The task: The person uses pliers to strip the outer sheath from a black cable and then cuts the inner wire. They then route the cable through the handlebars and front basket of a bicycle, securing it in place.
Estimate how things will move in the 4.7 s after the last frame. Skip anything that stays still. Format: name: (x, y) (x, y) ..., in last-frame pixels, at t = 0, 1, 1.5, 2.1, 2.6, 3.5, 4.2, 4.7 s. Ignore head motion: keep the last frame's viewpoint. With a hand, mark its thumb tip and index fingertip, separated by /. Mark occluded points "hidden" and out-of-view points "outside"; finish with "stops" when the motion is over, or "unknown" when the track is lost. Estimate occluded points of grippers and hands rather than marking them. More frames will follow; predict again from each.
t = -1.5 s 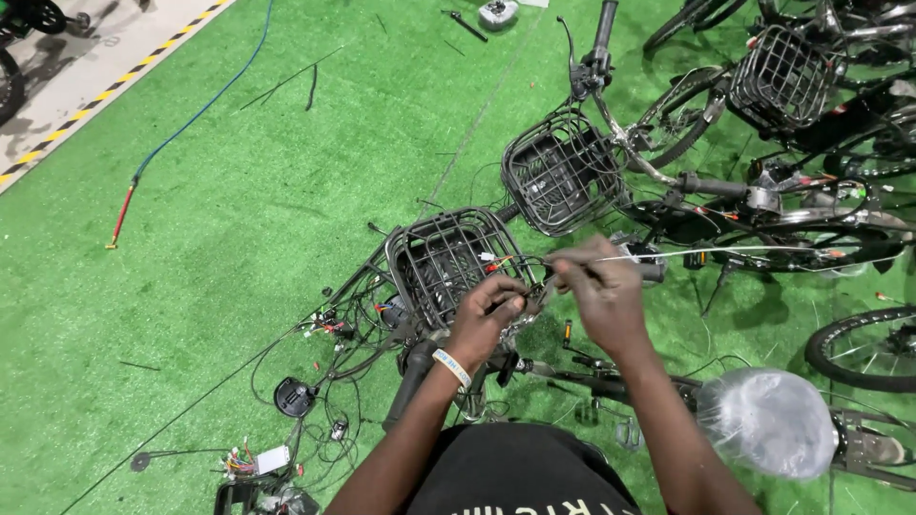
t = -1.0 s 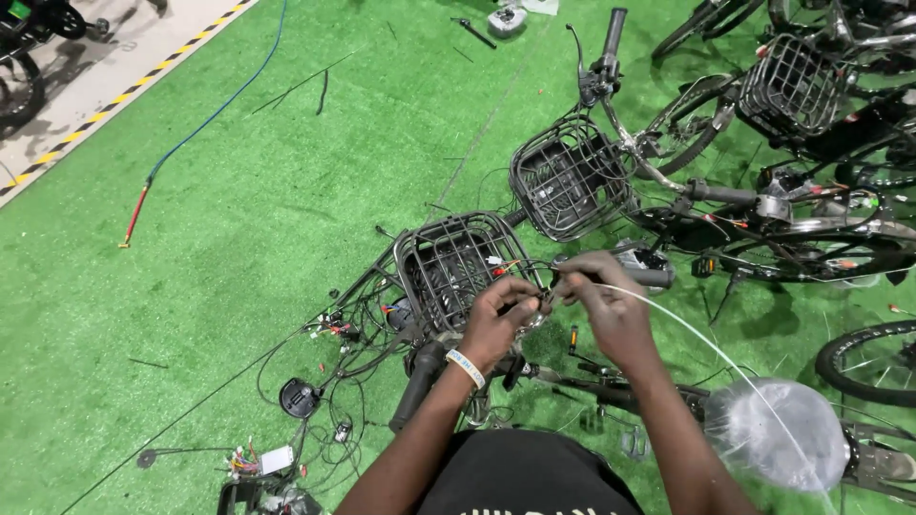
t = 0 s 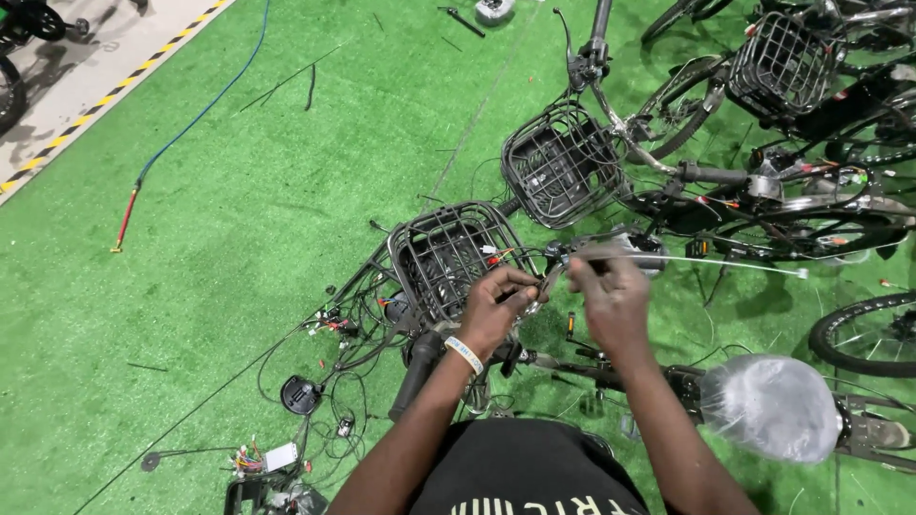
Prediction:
thin silver inner brake wire: (687, 260) (552, 296) (549, 296) (536, 293) (541, 235) hidden hidden hidden
black brake cable housing: (511, 296) (517, 302) (517, 303) (506, 304) (505, 220) (526, 241) (517, 289) (516, 287)
left hand: (534, 290)/(536, 280) (539, 300)/(542, 291) (540, 302)/(543, 291) (526, 301)/(527, 296) (518, 215)/(517, 212) (534, 238)/(541, 236) (529, 295)/(528, 301) (533, 294)/(530, 298)
right hand: (575, 261)/(573, 259) (554, 288)/(556, 290) (557, 283)/(557, 286) (550, 285)/(547, 290) (558, 245)/(556, 242) (510, 291)/(504, 283) (636, 226)/(632, 221) (583, 202)/(577, 193)

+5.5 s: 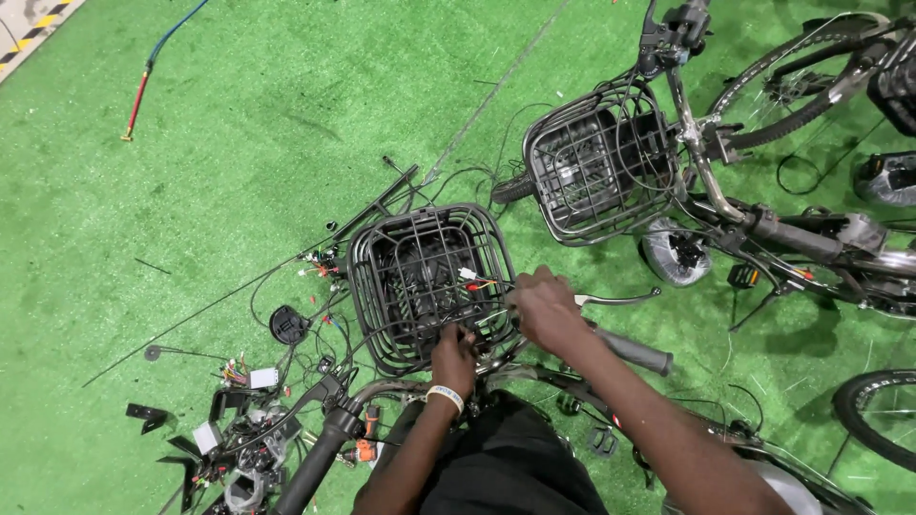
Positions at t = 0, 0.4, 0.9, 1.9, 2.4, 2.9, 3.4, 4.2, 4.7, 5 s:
black bicycle with front basket: (537, 376) (538, 377) (542, 376) (543, 369) (546, 365) (554, 360) (557, 359) (557, 357) (558, 362) (559, 365)
black brake cable housing: (461, 330) (467, 327) (491, 306) (476, 323) (499, 302) (492, 298) (489, 299) (481, 298) (491, 300) (495, 300)
left hand: (467, 339)/(468, 337) (479, 336)/(479, 336) (516, 321)/(514, 324) (501, 330)/(502, 332) (524, 316)/(533, 302) (520, 304)/(522, 273) (511, 299)/(518, 290) (486, 307)/(493, 301) (516, 312)/(524, 314) (523, 315)/(528, 316)
right hand: (523, 317)/(518, 318) (505, 338)/(507, 332) (557, 281)/(549, 271) (539, 280)/(535, 277) (561, 276)/(557, 271) (547, 258)/(536, 251) (543, 279)/(538, 278) (542, 266)/(547, 259) (554, 241)/(554, 238) (537, 263)/(529, 248)

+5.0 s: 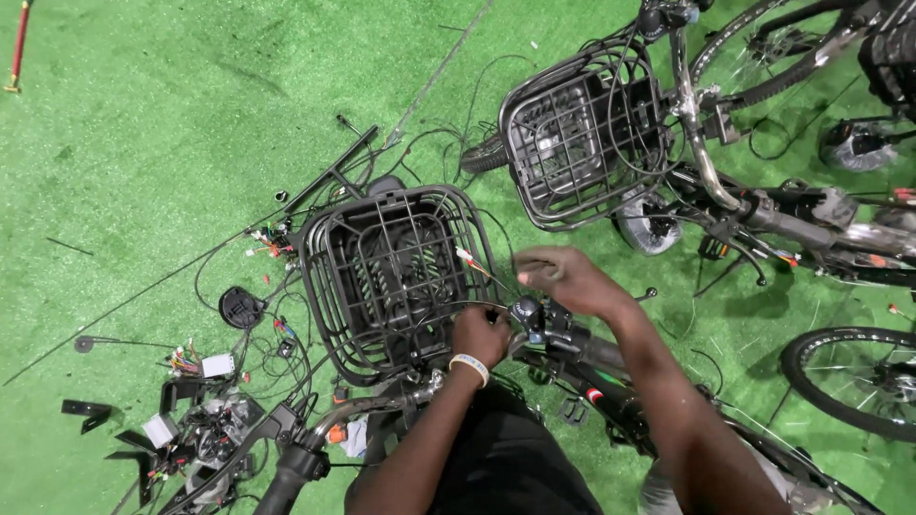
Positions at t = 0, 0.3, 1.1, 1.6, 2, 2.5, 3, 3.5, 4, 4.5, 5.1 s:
thin silver inner brake wire: hidden hidden hidden (510, 303) (523, 293) (554, 288) (537, 286) (540, 286) (540, 290) (540, 296) (547, 287)
left hand: (503, 320)/(508, 320) (494, 313)/(493, 312) (490, 314)/(490, 309) (485, 310)/(490, 308) (504, 302)/(515, 293) (512, 323)/(512, 297) (505, 309)/(506, 295) (506, 310)/(509, 299) (506, 310)/(510, 301) (507, 318)/(513, 312) (507, 315)/(514, 304)
right hand: (523, 274)/(512, 253) (545, 307)/(531, 294) (544, 305)/(526, 279) (534, 284)/(524, 272) (540, 282)/(528, 280) (581, 273)/(581, 266) (569, 291)/(570, 293) (570, 293)/(567, 286) (560, 293)/(553, 288) (566, 286)/(559, 283) (571, 281)/(571, 281)

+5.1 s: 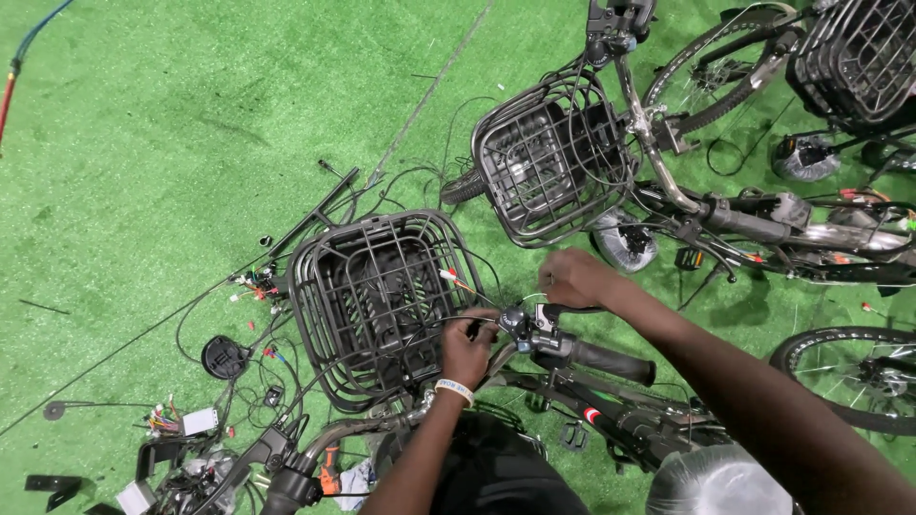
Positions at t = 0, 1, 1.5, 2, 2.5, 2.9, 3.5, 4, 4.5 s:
thin silver inner brake wire: (528, 296) (525, 285) (522, 286) (520, 282) (520, 286) (520, 284) stops

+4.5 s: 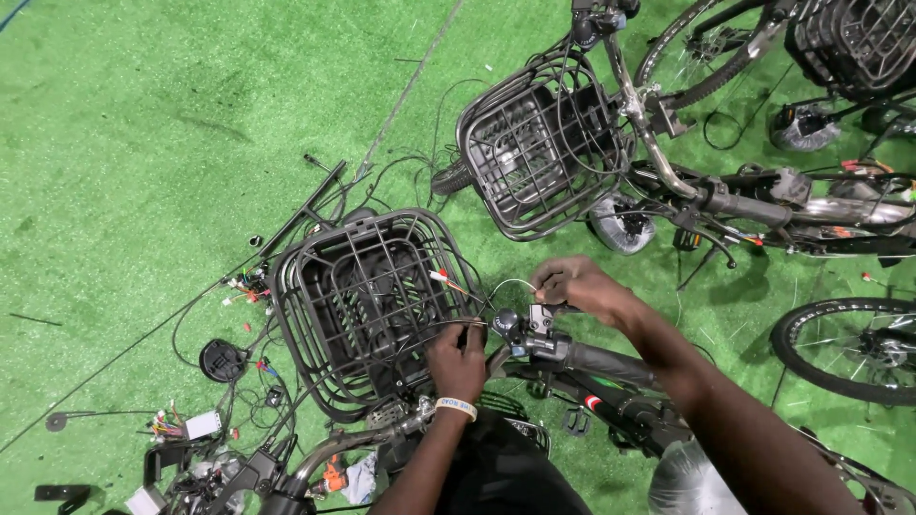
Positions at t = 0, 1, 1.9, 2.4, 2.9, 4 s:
black bicycle with front basket: (535, 373) (530, 377) (522, 384) (527, 382) (529, 381) outside
thin silver inner brake wire: (510, 280) (496, 322) hidden hidden hidden hidden
left hand: (474, 323)/(477, 324) (487, 330)/(493, 322) (498, 318)/(493, 299) (480, 318)/(480, 306) (494, 327)/(499, 314) outside
right hand: (540, 291)/(535, 288) (531, 316)/(522, 316) (541, 314)/(525, 312) (547, 312)/(551, 320) (557, 316)/(564, 330) (535, 493)/(540, 480)

